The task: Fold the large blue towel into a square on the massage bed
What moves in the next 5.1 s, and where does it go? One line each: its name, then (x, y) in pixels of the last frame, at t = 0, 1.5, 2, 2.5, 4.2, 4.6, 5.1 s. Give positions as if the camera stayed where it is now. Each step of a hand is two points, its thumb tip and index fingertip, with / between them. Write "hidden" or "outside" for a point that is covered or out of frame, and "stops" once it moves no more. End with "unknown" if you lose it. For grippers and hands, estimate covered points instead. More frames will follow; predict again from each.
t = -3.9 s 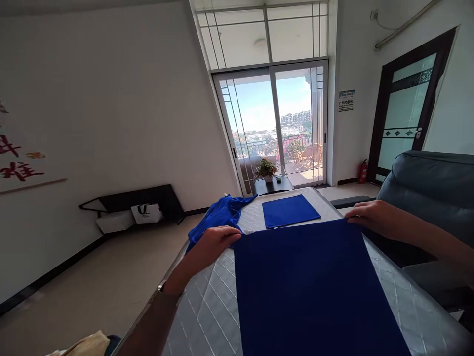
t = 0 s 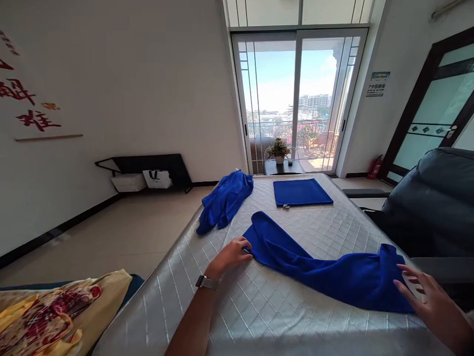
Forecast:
large blue towel: (326, 273) (298, 245) (291, 303) (302, 257) (298, 261) stops
left hand: (252, 257)/(252, 252) (216, 227)/(218, 225) (113, 232)/(127, 229) (199, 206)/(199, 206) (210, 288)/(212, 277) (233, 232)/(231, 225) (229, 233)/(225, 224)
right hand: (397, 280)/(392, 263) (381, 244)/(380, 244) unknown

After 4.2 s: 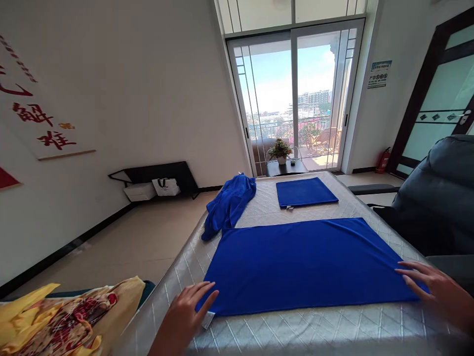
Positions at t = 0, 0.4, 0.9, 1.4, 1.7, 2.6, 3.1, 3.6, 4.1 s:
left hand: (215, 294)/(217, 283) (237, 236)/(235, 228) (234, 237)/(230, 228) (228, 234)/(222, 229) (239, 234)/(238, 227) (235, 238)/(233, 230) stops
right hand: (391, 273)/(383, 267) (309, 242)/(306, 232) (292, 235)/(292, 225) (345, 226)/(346, 217) unknown

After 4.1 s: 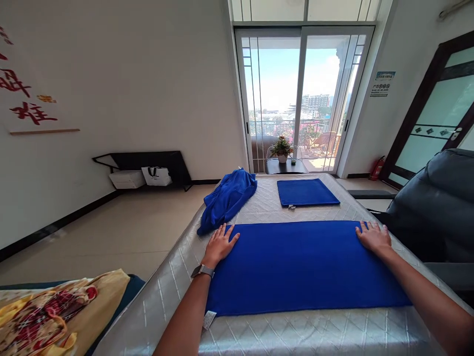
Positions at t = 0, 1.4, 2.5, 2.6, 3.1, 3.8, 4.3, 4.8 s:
right hand: (359, 228)/(362, 222) (334, 225)/(335, 217) (326, 230)/(327, 221) (299, 239)/(300, 227) (312, 260)/(316, 243) (304, 272)/(301, 249) (287, 242)/(288, 229) (353, 228)/(358, 221)

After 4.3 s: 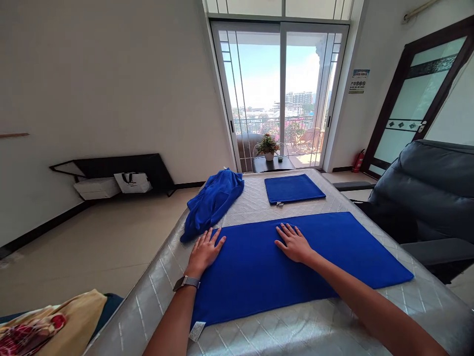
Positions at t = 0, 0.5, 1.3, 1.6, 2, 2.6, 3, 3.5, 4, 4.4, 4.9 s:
right hand: (275, 241)/(277, 227) (338, 220)/(342, 212) (268, 239)/(267, 228) (324, 224)/(323, 215) unknown

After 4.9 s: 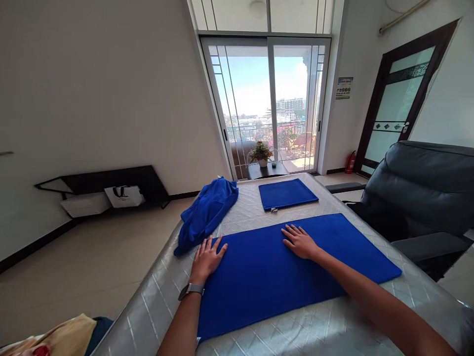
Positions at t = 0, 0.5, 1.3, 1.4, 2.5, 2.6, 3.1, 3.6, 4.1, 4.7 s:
large blue towel: (284, 269) (284, 269) (284, 269) (284, 269) (284, 268) (287, 267) (292, 262) (306, 263) (280, 274) (269, 280)
left hand: (225, 245)/(220, 235) (224, 244)/(220, 235) (211, 326)/(203, 300) (211, 328)/(202, 301) (406, 287)/(385, 276) (411, 279)/(391, 272) (413, 280)/(408, 283) (406, 268)/(399, 263) (246, 309)/(245, 318) (206, 336)/(208, 340)
right hand: (284, 240)/(282, 229) (334, 221)/(336, 213) (336, 221)/(338, 213) (338, 222)/(338, 214) (348, 214)/(345, 215) (344, 212)/(343, 214) (344, 209)/(345, 210) (358, 200)/(355, 200) (254, 213)/(249, 212) (226, 242)/(224, 242)

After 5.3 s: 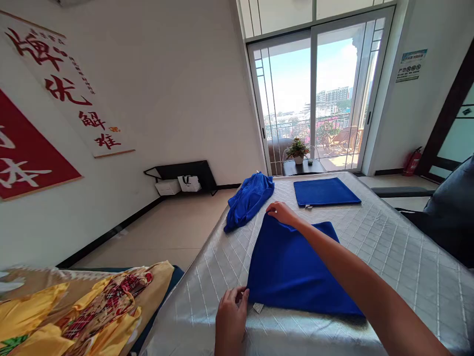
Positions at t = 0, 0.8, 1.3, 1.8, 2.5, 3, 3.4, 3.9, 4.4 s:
large blue towel: (300, 267) (294, 231) (360, 253) (346, 238) (312, 258) (313, 248) (327, 277) (312, 210) (310, 240)
left hand: (248, 287)/(248, 290) (227, 204)/(220, 194) (353, 273)/(343, 261) (309, 250)/(307, 243) (268, 288)/(272, 283) (264, 269)/(266, 262) (254, 247)/(253, 239) (268, 180)/(265, 181) (280, 259)/(274, 265)
right hand: (269, 213)/(266, 213) (378, 165)/(370, 160) outside (318, 182)/(313, 179) (383, 309)/(371, 305) (396, 287)/(384, 272) (457, 260)/(438, 243) (377, 176)/(375, 177) (368, 266)/(362, 267)

